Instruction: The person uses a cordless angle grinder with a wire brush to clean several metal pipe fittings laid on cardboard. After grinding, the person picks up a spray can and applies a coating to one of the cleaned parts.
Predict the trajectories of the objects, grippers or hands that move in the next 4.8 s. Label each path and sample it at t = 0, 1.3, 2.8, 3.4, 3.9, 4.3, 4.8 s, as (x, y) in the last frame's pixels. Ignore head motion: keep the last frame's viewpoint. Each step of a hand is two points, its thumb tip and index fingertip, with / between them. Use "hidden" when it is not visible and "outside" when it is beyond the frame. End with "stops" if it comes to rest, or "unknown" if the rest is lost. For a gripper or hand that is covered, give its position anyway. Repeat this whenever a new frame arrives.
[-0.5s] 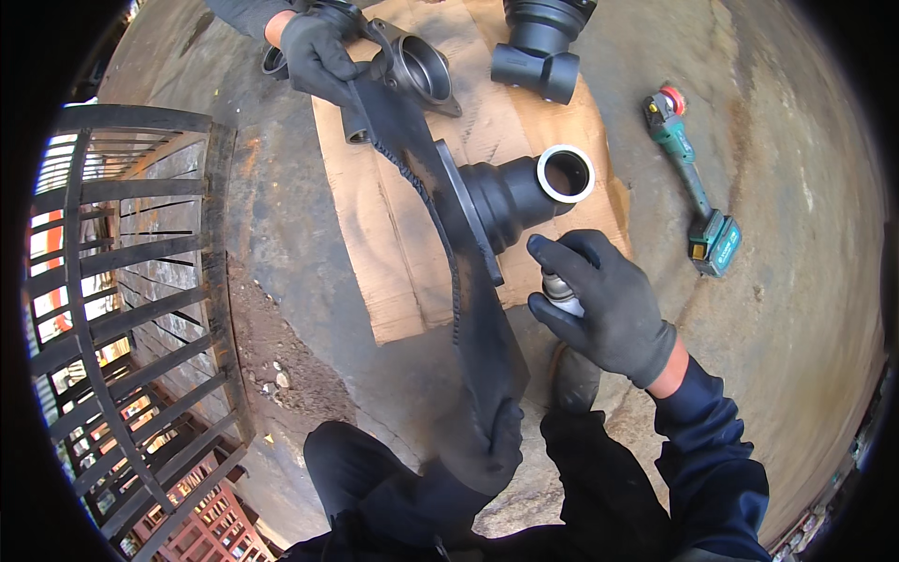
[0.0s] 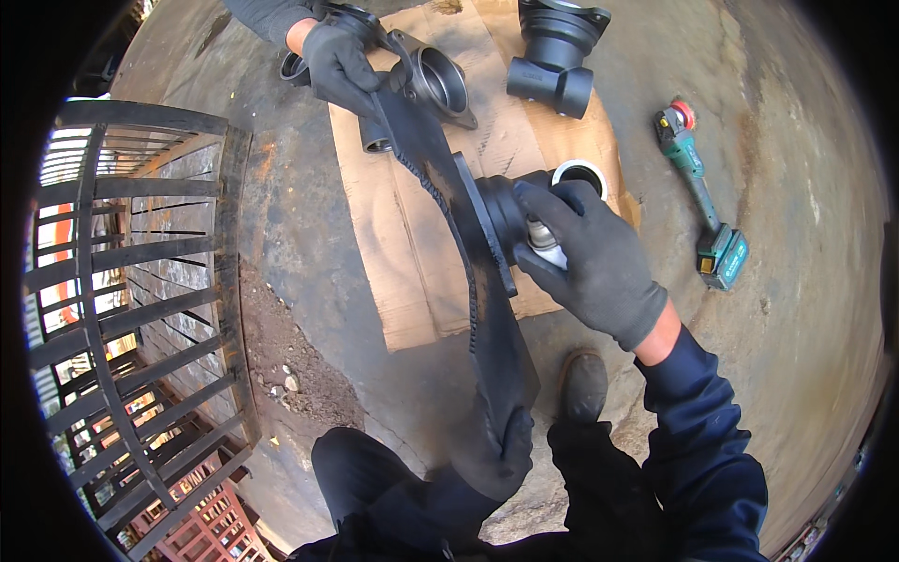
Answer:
aerosol spray can: (545, 243) (581, 278) (554, 364) (416, 316) (425, 304) stops
black notched masking sheet: (465, 239) (470, 247) (375, 302) (345, 291) stops
left hand: (518, 417)/(514, 391) (521, 419)/(516, 395) (388, 443)/(391, 428) (440, 417)/(430, 405) (472, 425)/(463, 401) (535, 385)/(536, 363) (562, 307)/(559, 287)
right hand: (530, 251)/(522, 189) (570, 279)/(576, 228) (528, 377)/(556, 299) (412, 337)/(401, 284) (464, 378)/(465, 328) (556, 364)/(561, 352) (555, 368)/(561, 360)

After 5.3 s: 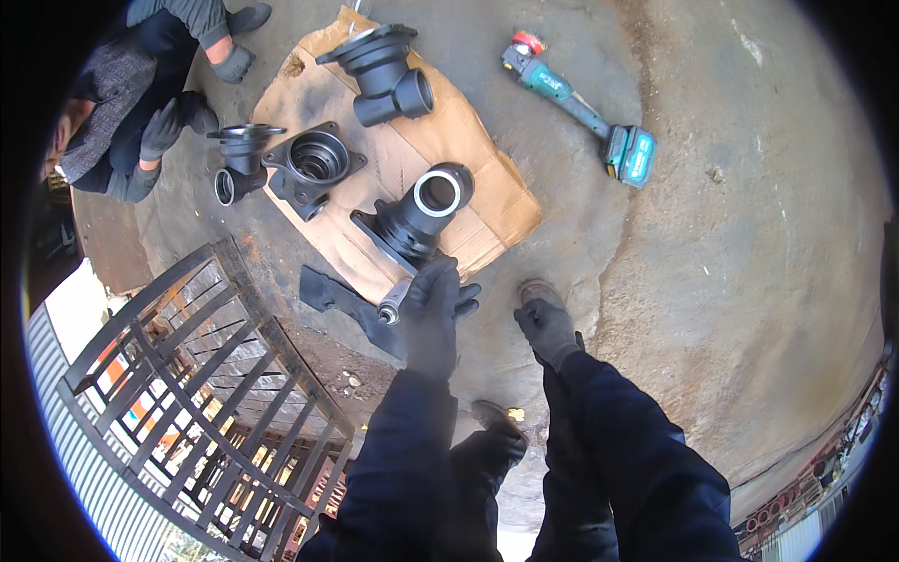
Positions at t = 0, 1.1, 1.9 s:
black flanged pipe fitting with bright ring: (413, 221) (413, 221) (488, 224)
left hand: (449, 271)/(451, 258) (453, 173)/(458, 204) (455, 276)/(466, 272)
right hand: (519, 316)/(527, 317) (472, 163)/(476, 163) (537, 267)/(510, 262)

